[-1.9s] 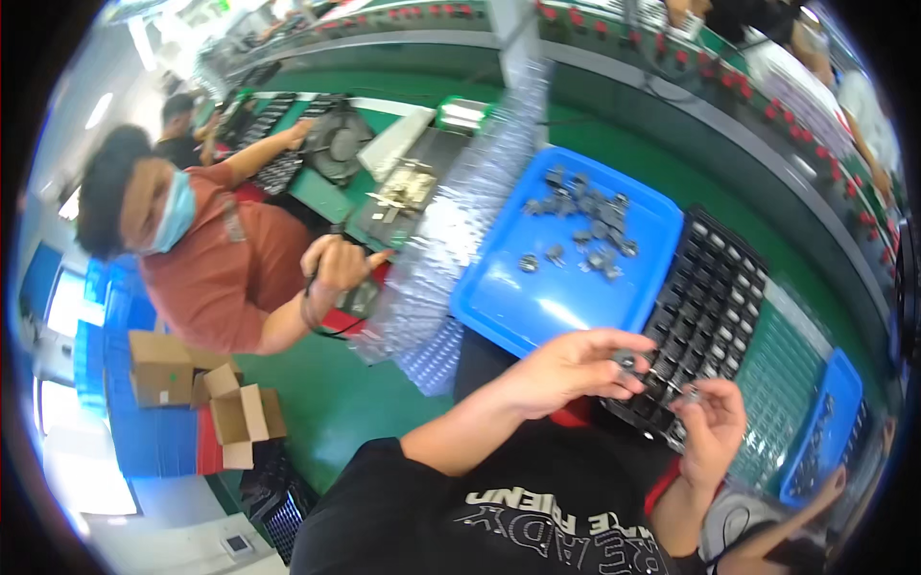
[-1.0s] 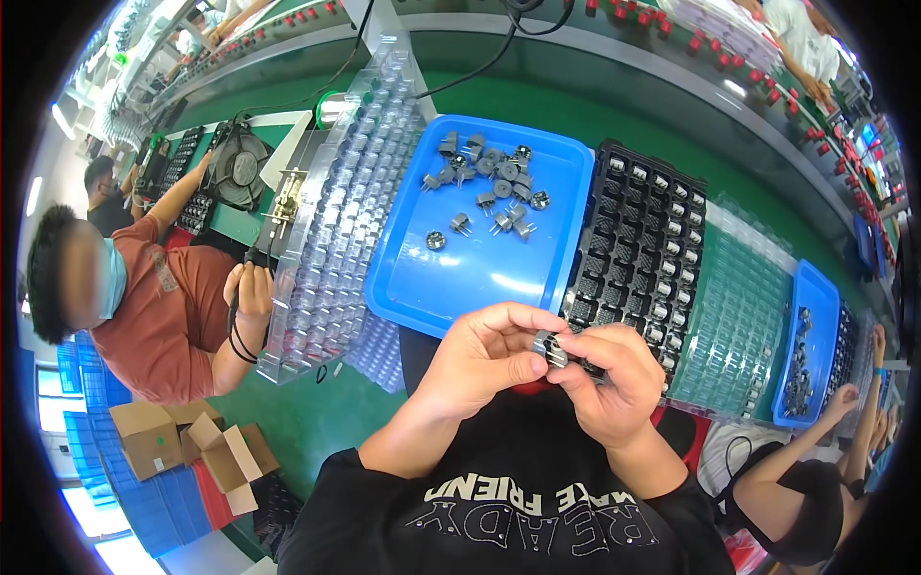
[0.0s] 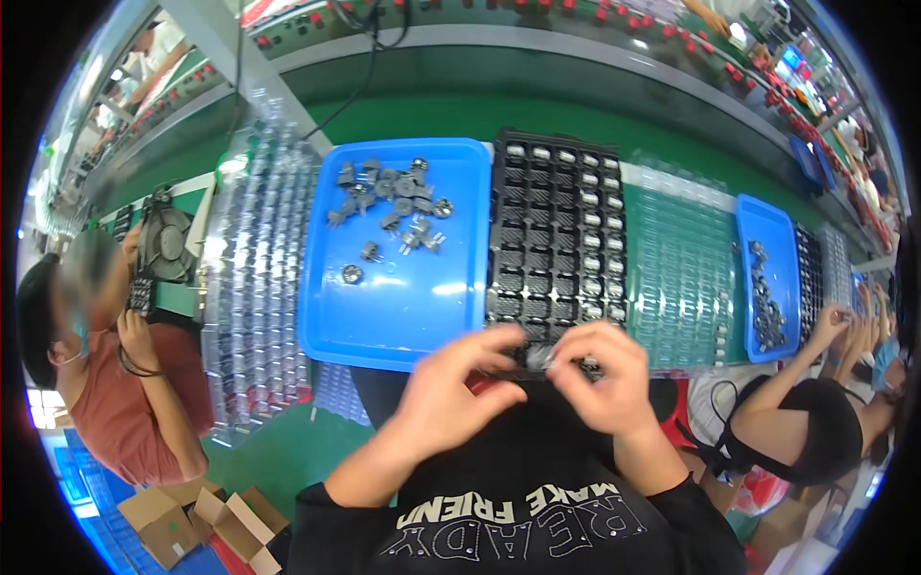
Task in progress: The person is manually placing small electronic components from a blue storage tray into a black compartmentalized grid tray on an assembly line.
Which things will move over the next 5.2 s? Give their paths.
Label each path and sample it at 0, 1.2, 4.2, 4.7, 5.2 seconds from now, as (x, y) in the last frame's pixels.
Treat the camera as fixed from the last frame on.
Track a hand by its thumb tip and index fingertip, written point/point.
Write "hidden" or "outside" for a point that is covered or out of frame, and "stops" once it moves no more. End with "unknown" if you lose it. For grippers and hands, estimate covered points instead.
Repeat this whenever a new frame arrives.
small silver cylindrical component: (554, 359) (595, 360) stops
grey pronged plug cap: hidden (391, 272) (467, 283) (464, 289) (473, 288)
left hand: (511, 379)/(505, 330) (400, 279)/(397, 254) (483, 291)/(477, 272) (486, 299)/(475, 285) (491, 304)/(482, 267)
right hand: (566, 361)/(575, 355) (699, 280)/(708, 273) unknown

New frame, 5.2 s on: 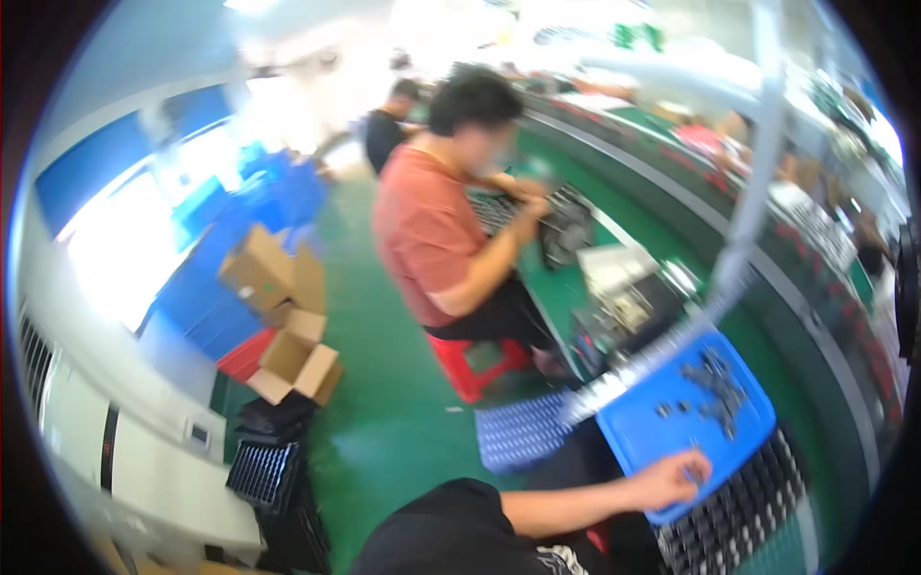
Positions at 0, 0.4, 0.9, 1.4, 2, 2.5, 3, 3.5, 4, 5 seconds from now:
grey pronged plug cap: (692, 473) (703, 471) (702, 486) (706, 492) (742, 544) (683, 552) hidden hidden hidden hidden
small silver cylindrical component: hidden (739, 530) (717, 507) (718, 499) (746, 547) (691, 556) stops
grey pronged plug cap: (663, 410) (663, 410) (663, 410) (663, 410) (663, 410) (637, 398) (661, 428) (679, 436) (697, 477) (706, 491)
left hand: (691, 490)/(707, 467) (698, 462)/(707, 460) (696, 485)/(711, 466) (700, 498)/(712, 473) (665, 425)/(686, 392) (636, 406)/(646, 386) (664, 439)/(669, 425) (686, 446)/(689, 433) (694, 463)/(711, 465) (704, 480)/(717, 477)
right hand: (784, 573)/(787, 570) (729, 542)/(746, 529) (698, 514)/(720, 503) (693, 506)/(721, 496) (732, 558)/(737, 556) (687, 566)/(696, 559) outside outside outside outside

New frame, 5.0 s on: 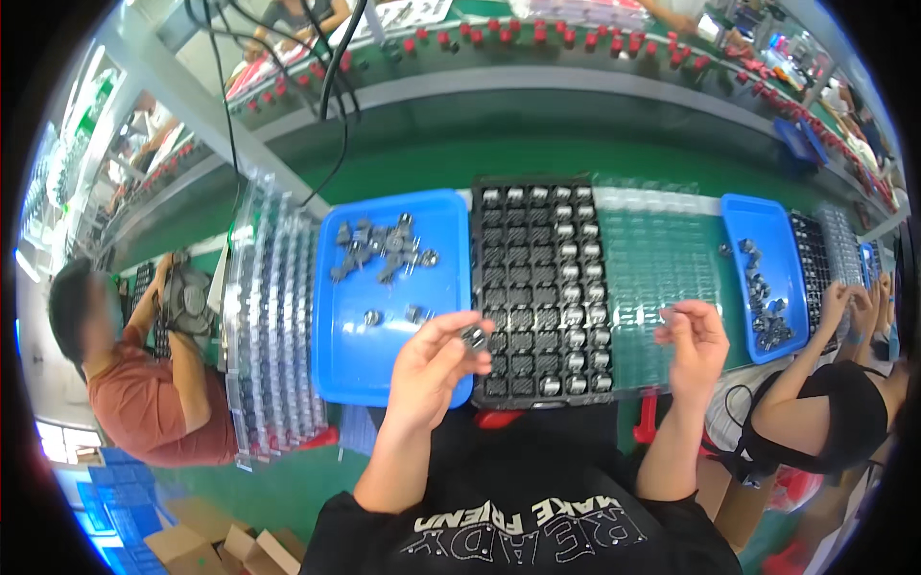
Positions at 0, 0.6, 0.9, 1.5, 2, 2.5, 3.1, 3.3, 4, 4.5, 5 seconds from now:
grey pronged plug cap: (473, 338) (490, 354) (491, 366) (556, 365) hidden hidden hidden hidden hidden hidden hidden
small silver cylindrical component: (668, 315) (506, 361) (506, 374) (563, 368) (551, 361) stops
grey pronged plug cap: (414, 313) (414, 313) (414, 313) (414, 313) (414, 313) (408, 309) (434, 336) (513, 337) (492, 353) (491, 358) (505, 372)
small silver cylindrical component: hidden hidden hidden hidden hidden (712, 351) (681, 323) (596, 334) (500, 361) (498, 364) (512, 369)
left hand: (453, 338)/(469, 315) (487, 370)/(498, 329) (491, 379)/(494, 342) (424, 336)/(420, 308) (398, 326)/(391, 316) (397, 314)/(397, 296) (427, 336)/(428, 314) (491, 338)/(507, 308) (494, 369)/(505, 326) (491, 370)/(502, 336) (503, 387)/(501, 347)
right hand: (674, 316)/(672, 310) (504, 373)/(510, 345) (499, 385)/(505, 356) (573, 374)/(577, 368) (680, 345)/(691, 335) (714, 345)/(718, 341) (683, 329)/(684, 321) (603, 336)/(606, 313) (508, 372)/(513, 348) (505, 378)/(508, 352) (528, 373)/(537, 366)

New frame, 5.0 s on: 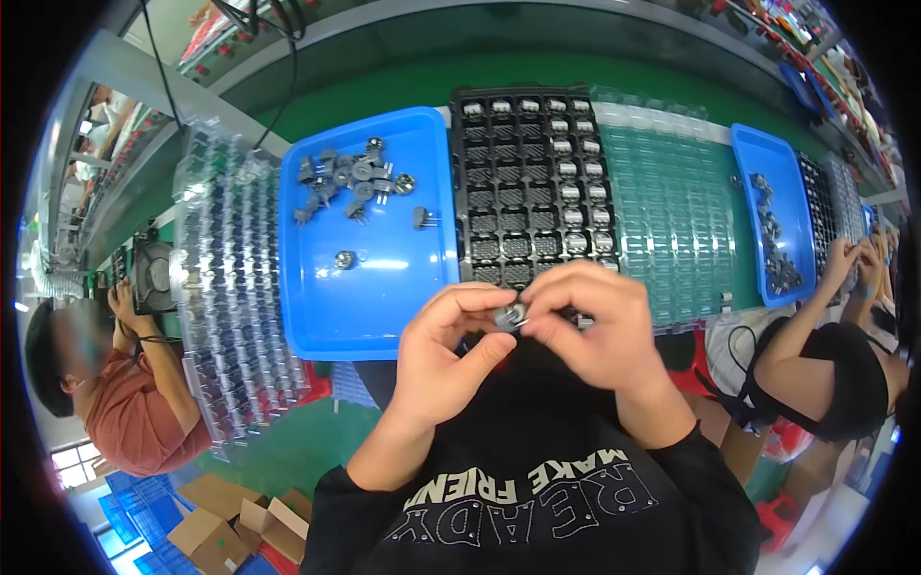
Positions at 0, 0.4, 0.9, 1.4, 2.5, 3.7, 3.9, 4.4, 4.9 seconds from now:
small silver cylindrical component: (518, 315) (539, 291) (556, 271) stops
grey pronged plug cap: (345, 260) (350, 253) (360, 270) (444, 255) (428, 324) (438, 326) (459, 328) (558, 269) hidden
small silver cylindrical component: hidden hidden hidden (734, 306) (488, 321) (470, 321) (480, 327) (564, 268) (552, 245)
left hand: (505, 333)/(501, 285) (353, 256)/(343, 232) (360, 269)/(356, 257) (439, 271)/(440, 229) (486, 327)/(444, 227) (473, 332)/(415, 236) (476, 337)/(417, 263) (457, 308)/(425, 248) (412, 296)/(396, 254)
right hand: (535, 316)/(546, 308) (565, 282)/(565, 277) (718, 295)/(730, 288) (744, 306)/(743, 298) (489, 334)/(489, 299) (472, 337)/(461, 297) (485, 338)/(485, 317) (582, 272)/(585, 268) (623, 266)/(630, 250)

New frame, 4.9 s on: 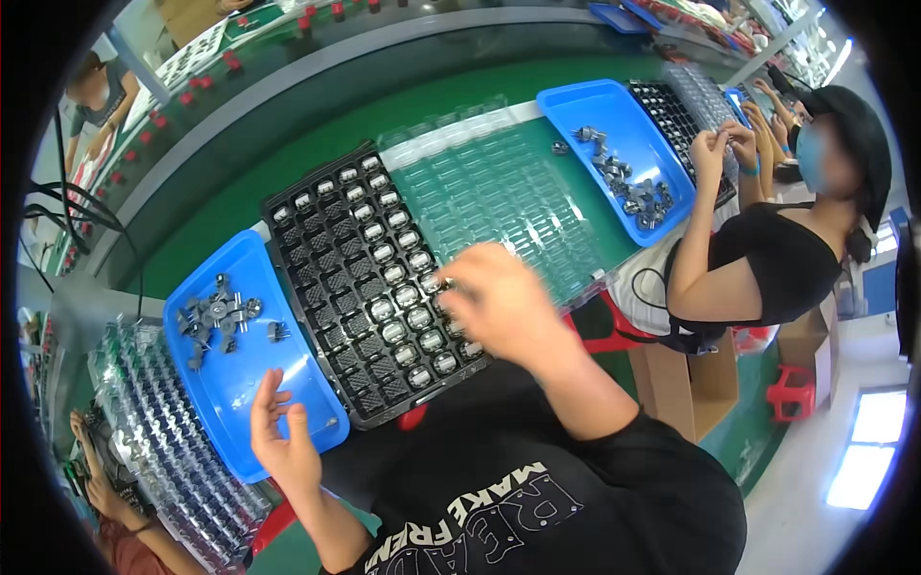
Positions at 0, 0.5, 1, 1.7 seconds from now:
grey pronged plug cap: (275, 331) (275, 331) (275, 331) (288, 345)
small silver cylindrical component: (599, 275) (608, 275) (615, 276) (405, 341)
left hand: (297, 403)/(269, 373) (275, 371)/(247, 341) (282, 332)/(261, 303) (298, 355)/(287, 332)
right hand: (459, 294)/(460, 276) (604, 278)/(614, 268) (620, 275)/(616, 266) (424, 341)/(411, 325)

